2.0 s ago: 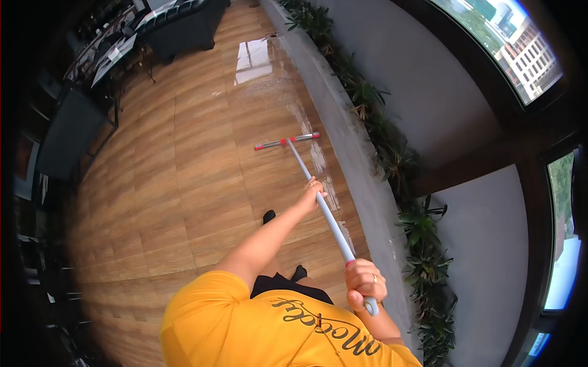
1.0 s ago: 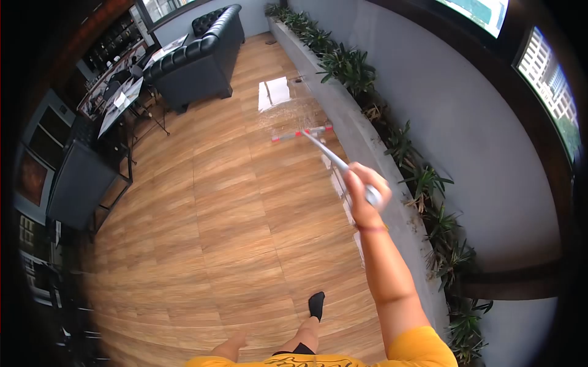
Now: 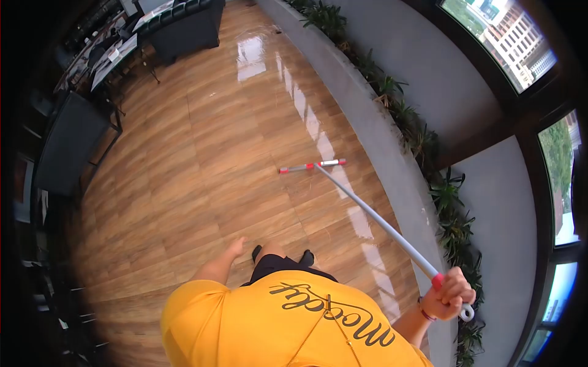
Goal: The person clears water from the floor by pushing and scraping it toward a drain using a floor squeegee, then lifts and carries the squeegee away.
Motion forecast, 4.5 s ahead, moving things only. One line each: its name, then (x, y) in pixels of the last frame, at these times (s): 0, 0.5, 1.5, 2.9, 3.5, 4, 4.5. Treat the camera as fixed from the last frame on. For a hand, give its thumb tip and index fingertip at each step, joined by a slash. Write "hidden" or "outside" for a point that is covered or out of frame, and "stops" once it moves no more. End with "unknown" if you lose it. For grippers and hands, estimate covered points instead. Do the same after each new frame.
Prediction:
grey and red floor squeegee: (356, 199) (221, 210) (199, 359) (121, 294) (86, 247) (115, 151) (137, 60)
left hand: (247, 249)/(248, 237) (265, 225)/(269, 205) (220, 336)/(220, 333) (152, 298)/(153, 297) (113, 255)/(112, 253) (143, 158)/(142, 157) (110, 170)/(112, 166)
right hand: (460, 295)/(453, 298) (271, 294)/(280, 300) outside (85, 362)/(90, 358) (52, 290)/(58, 294) (76, 185)/(79, 188) (136, 67)/(136, 70)

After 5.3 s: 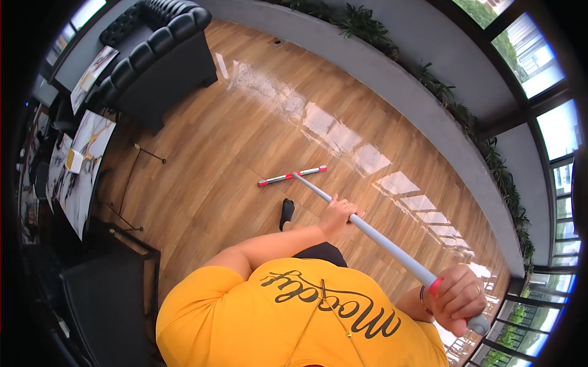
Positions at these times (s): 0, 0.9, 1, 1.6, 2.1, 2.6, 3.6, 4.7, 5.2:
grey and red floor squeegee: (355, 219) (270, 19) (246, 24) (216, 40) outside outside outside outside outside
left hand: (361, 218)/(355, 214) (289, 46)/(280, 48) (267, 55)/(259, 58) (218, 69)/(217, 72) (281, 0)/(281, 2) (278, 2)/(279, 3) (244, 0)/(244, 1) outside outside
right hand: (456, 335)/(456, 313) outside outside outside outside outside outside outside outside

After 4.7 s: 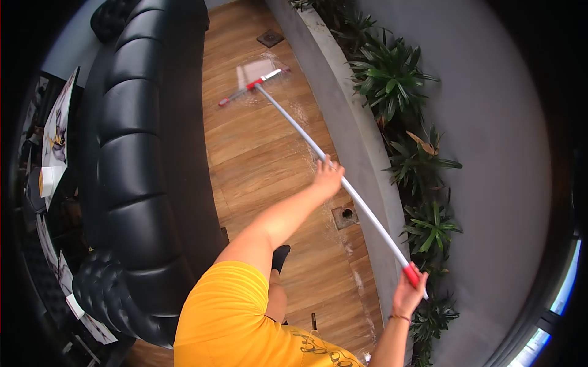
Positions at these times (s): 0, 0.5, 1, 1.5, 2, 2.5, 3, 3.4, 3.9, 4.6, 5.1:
grey and red floor squeegee: (331, 168) (316, 150) (378, 289) outside (394, 360) outside (407, 302) (440, 281) (337, 227) (376, 355) outside
left hand: (336, 177)/(338, 168) (314, 149)/(316, 141) (375, 288)/(382, 282) outside (392, 335)/(390, 333) (431, 341)/(422, 335) (402, 283)/(401, 281) (436, 270)/(436, 264) (324, 214)/(325, 210) (370, 348)/(372, 344) outside
right hand: (429, 275)/(418, 268) (405, 256)/(397, 252) outside unknown

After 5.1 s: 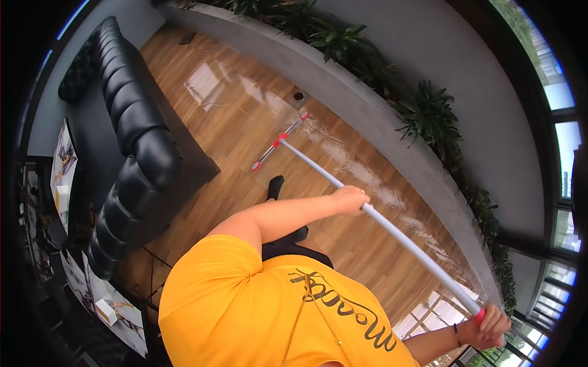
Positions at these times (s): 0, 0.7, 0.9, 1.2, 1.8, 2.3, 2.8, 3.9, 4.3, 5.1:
grey and red floor squeegee: (366, 206) (290, 222) (251, 259) (211, 265) (228, 359) outside outside outside (396, 347) (426, 353)
left hand: (369, 207)/(359, 205) (305, 209)/(302, 208) (277, 246)/(273, 240) (244, 253)/(242, 249) (232, 347)/(237, 347) (254, 349)/(255, 348) (260, 364)/(261, 360) outside/(340, 365) (386, 333)/(385, 331) (414, 351)/(415, 350)
right hand: (504, 340)/(492, 336) outside/(303, 366) outside outside outside outside outside outside outside outside

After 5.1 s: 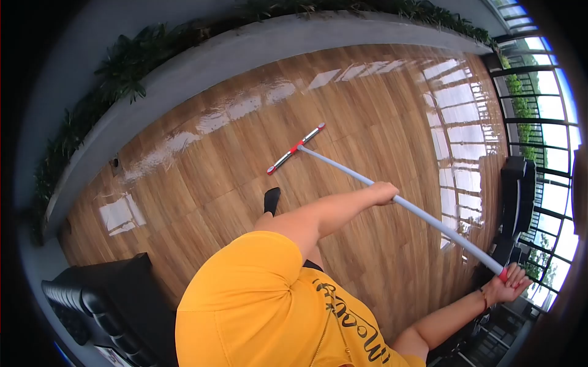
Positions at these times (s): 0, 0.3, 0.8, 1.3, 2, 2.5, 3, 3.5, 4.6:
grey and red floor squeegee: (396, 197) (330, 136) (396, 191) (447, 153) (470, 102) (442, 53) (411, 41) (433, 57) (222, 141)
left hand: (392, 202)/(391, 199) (327, 142)/(326, 140) (389, 199)/(388, 190) (436, 161)/(435, 158) (461, 111)/(459, 109) (438, 62)/(437, 60) (389, 53)/(387, 52) (402, 67)/(400, 72) (233, 123)/(235, 131)
right hand: (531, 281)/(518, 286) (505, 163)/(493, 175) (525, 260)/(515, 264) (537, 193)/(530, 198) (551, 142)/(546, 143) (520, 66)/(516, 70) (481, 37)/(479, 42) (509, 46)/(502, 47) (458, 56)/(425, 52)

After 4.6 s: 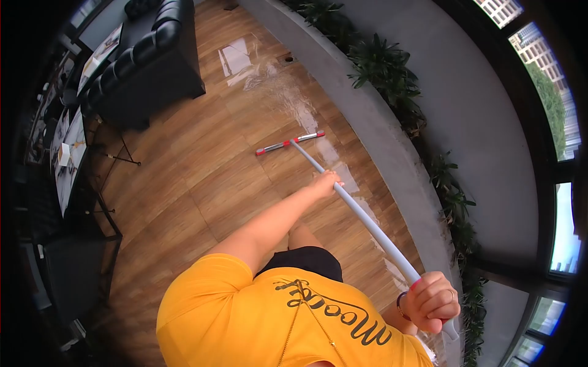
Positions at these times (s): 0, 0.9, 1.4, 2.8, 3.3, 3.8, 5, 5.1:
grey and red floor squeegee: (338, 187) (219, 54) outside outside outside outside (269, 7) (275, 10)
left hand: (344, 185)/(337, 187) (230, 85)/(226, 87) (270, 8)/(269, 10) outside outside outside (273, 24)/(275, 25) (281, 27)/(281, 29)
right hand: (437, 329)/(432, 313) outside outside outside outside outside outside outside

